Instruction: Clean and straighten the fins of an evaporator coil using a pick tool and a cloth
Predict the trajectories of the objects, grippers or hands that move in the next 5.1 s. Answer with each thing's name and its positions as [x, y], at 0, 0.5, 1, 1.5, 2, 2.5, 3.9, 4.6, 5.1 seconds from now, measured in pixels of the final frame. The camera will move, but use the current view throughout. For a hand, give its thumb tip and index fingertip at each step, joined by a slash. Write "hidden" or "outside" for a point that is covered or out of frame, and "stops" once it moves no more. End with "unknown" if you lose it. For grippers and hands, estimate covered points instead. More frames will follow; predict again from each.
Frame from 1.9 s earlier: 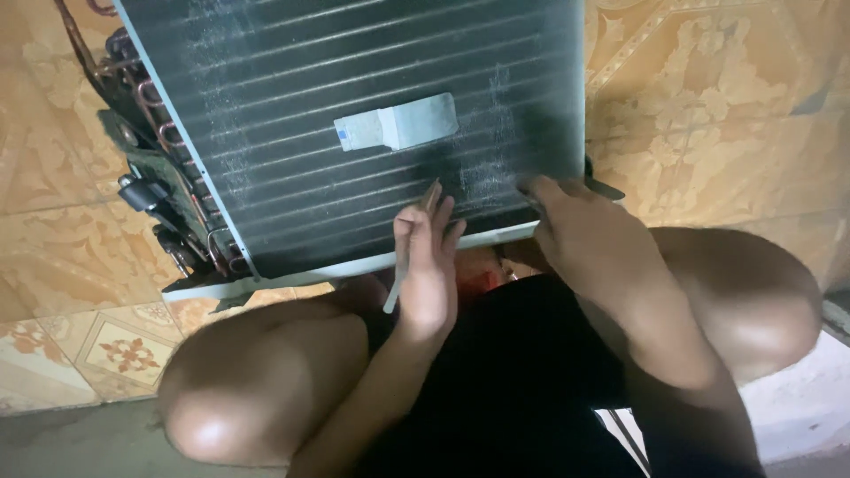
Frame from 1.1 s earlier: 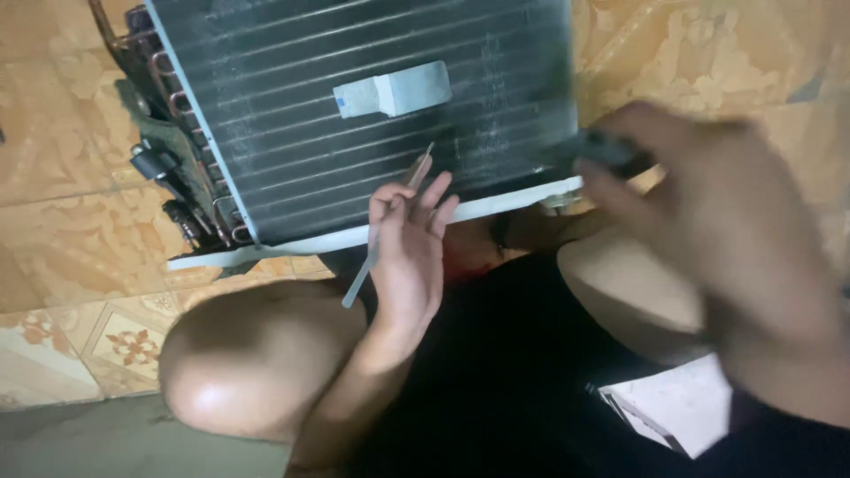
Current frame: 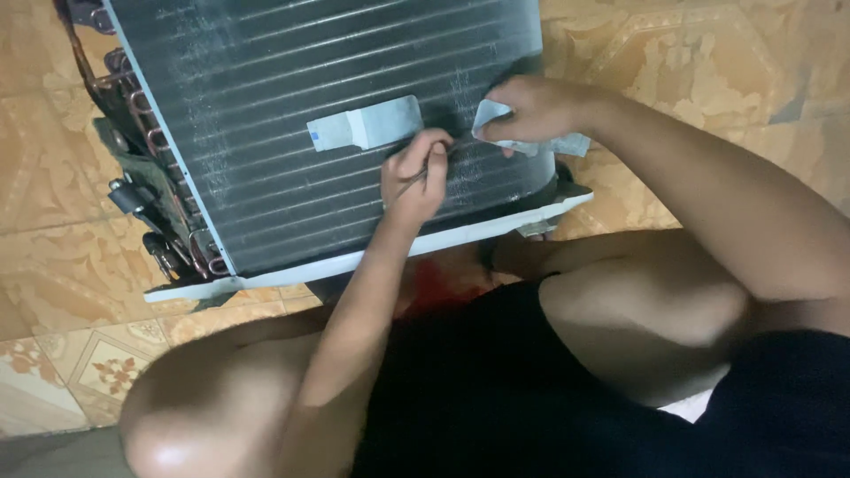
flat gray metal plate: [529, 135] [521, 139] [526, 137] [518, 97] [519, 106] [512, 104] [474, 83] [480, 87] [478, 92]
left hand: [437, 147]/[450, 143] [433, 152]/[446, 150] [426, 149]/[441, 136] [422, 139]/[436, 124] [427, 143]/[438, 129] [436, 143]/[435, 124] [450, 141]/[443, 122] [439, 150]/[445, 135] [440, 146]/[445, 136]
right hand: [480, 136]/[504, 149] [477, 137]/[490, 151] [479, 135]/[493, 137] [466, 103]/[473, 71] [474, 108]/[489, 93] [466, 95]/[491, 88] [464, 100]/[477, 78] [471, 105]/[477, 78] [471, 106]/[487, 90]

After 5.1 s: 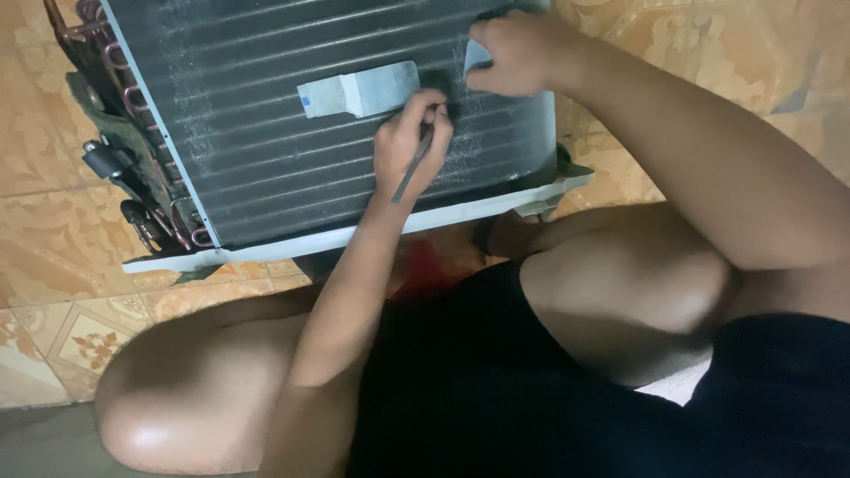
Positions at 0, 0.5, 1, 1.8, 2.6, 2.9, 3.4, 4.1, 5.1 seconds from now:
flat gray metal plate: [481, 58] [484, 64] [476, 67] [472, 70] [473, 68] [485, 63] [479, 70] [485, 72] [509, 86]
left hand: [439, 113]/[445, 102] [438, 117]/[443, 106] [442, 116]/[448, 106] [443, 117]/[451, 104] [445, 117]/[451, 107] [443, 117]/[440, 95] [457, 121]/[455, 106] [454, 119]/[450, 119] [454, 114]/[450, 112]
right hand: [473, 74]/[490, 57] [469, 85]/[483, 66] [465, 87]/[489, 77] [461, 92]/[481, 74] [463, 89]/[486, 80] [474, 86]/[500, 69] [466, 93]/[487, 73] [472, 92]/[492, 78] [469, 88]/[493, 83]

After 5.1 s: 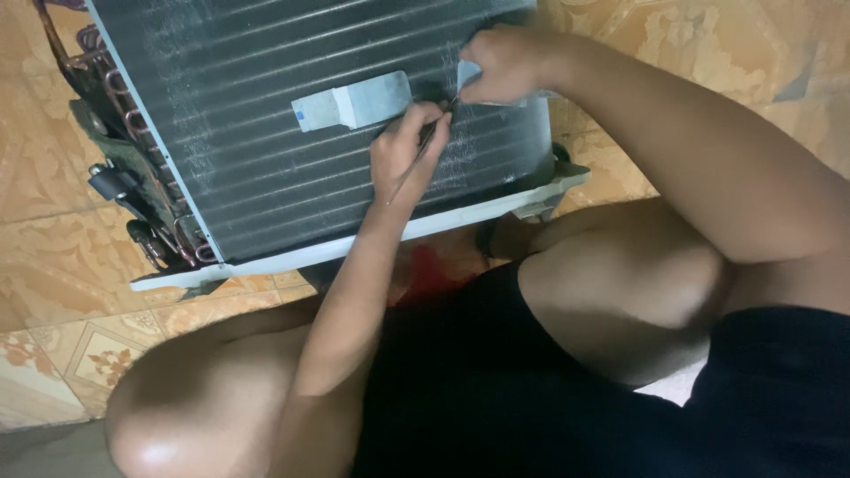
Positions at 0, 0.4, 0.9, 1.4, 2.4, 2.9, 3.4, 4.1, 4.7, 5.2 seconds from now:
thin metal pick tool: [420, 154] [418, 155] [418, 152] [421, 153] [417, 155] [417, 155] [418, 154] [417, 155] [418, 154] [393, 155]
flat gray metal plate: [499, 90] [501, 93] [502, 92] [501, 97] [509, 92] [509, 91] [506, 89] [503, 88] [470, 78] [518, 86]
right hand: [460, 94]/[484, 87] [461, 96]/[484, 89] [461, 95]/[486, 90] [459, 99]/[474, 87] [468, 99]/[490, 86] [469, 95]/[493, 86] [465, 96]/[485, 83] [463, 96]/[483, 82] [460, 97]/[480, 86] [467, 80]/[493, 70]

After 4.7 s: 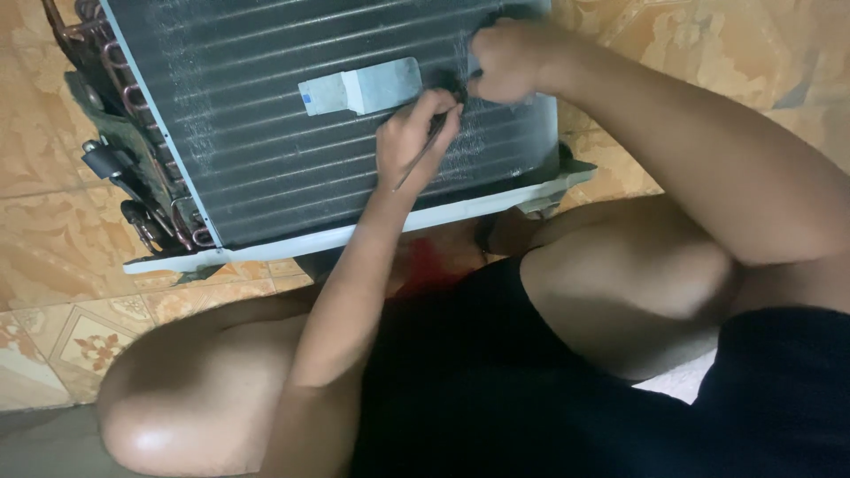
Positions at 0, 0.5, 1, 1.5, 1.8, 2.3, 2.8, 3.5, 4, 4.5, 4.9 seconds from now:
thin metal pick tool: [428, 143] [403, 143] [419, 143] [420, 143] [420, 144] [424, 146] [410, 142] [421, 142] [409, 140] [426, 142] [423, 146]
flat gray metal plate: [481, 69] [530, 79] [521, 90] [518, 88] [520, 86] [521, 97] [533, 83] [525, 93] [535, 81] [524, 82] [526, 94]
left hand: [458, 112]/[453, 103] [442, 105]/[438, 108] [456, 112]/[451, 108] [453, 111]/[448, 107] [451, 112]/[449, 107] [454, 114]/[450, 105] [447, 110]/[440, 108] [453, 112]/[449, 105] [444, 105]/[439, 103] [455, 106]/[452, 101] [454, 112]/[451, 110]
right hand: [470, 88]/[490, 78] [479, 70]/[506, 62] [475, 88]/[498, 80] [477, 88]/[494, 81] [474, 87]/[494, 80] [473, 90]/[491, 83] [477, 72]/[488, 60] [475, 88]/[491, 71] [482, 67]/[493, 57] [473, 78]/[494, 69] [472, 82]/[489, 71]

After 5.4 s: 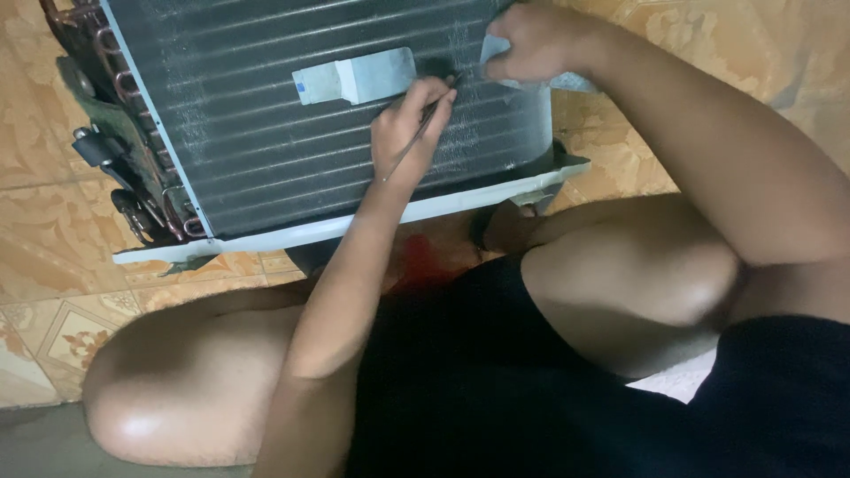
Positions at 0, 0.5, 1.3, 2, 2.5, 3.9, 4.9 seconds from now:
right hand: [486, 71]/[503, 65] [483, 72]/[500, 60] [480, 71]/[496, 55] [472, 72]/[486, 67] [486, 69]/[500, 63] [476, 74]/[495, 65] [481, 85]/[495, 73]

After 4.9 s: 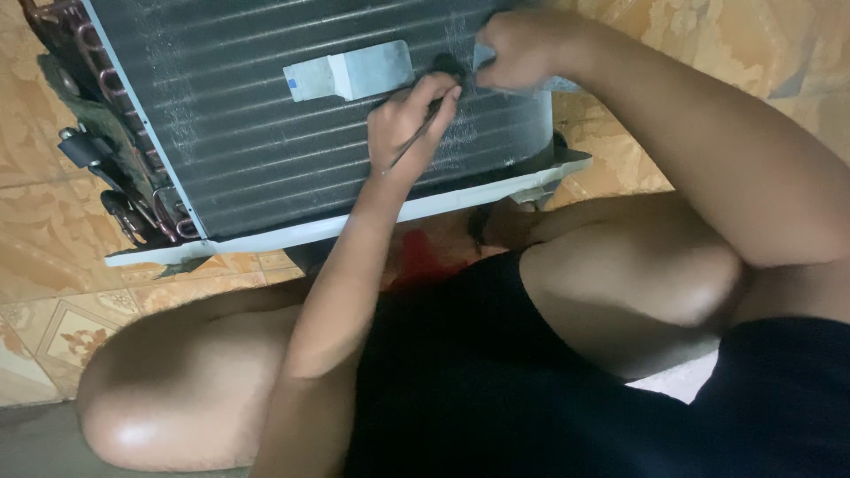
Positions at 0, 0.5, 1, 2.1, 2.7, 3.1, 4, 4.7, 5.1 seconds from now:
thin metal pick tool: [420, 131] [421, 130] [422, 130] [420, 133] [416, 133] [400, 128] [399, 129] [389, 108] [400, 124]
flat gray metal plate: [525, 76] [527, 71] [523, 68] [524, 72] [527, 73] [525, 97] [534, 103] [537, 83] [531, 89]
left hand: [453, 94]/[454, 86] [451, 97]/[450, 89] [452, 93]/[451, 85] [451, 93]/[452, 88] [450, 92]/[452, 86] [427, 95]/[440, 80] [424, 99]/[444, 85] [409, 64]/[425, 47] [415, 80]/[428, 69]
right hand: [479, 79]/[494, 66] [478, 72]/[501, 64] [476, 68]/[499, 70] [476, 75]/[497, 68] [474, 75]/[491, 72] [480, 111]/[497, 102] [482, 117]/[503, 98] [483, 104]/[514, 99] [479, 101]/[527, 69]

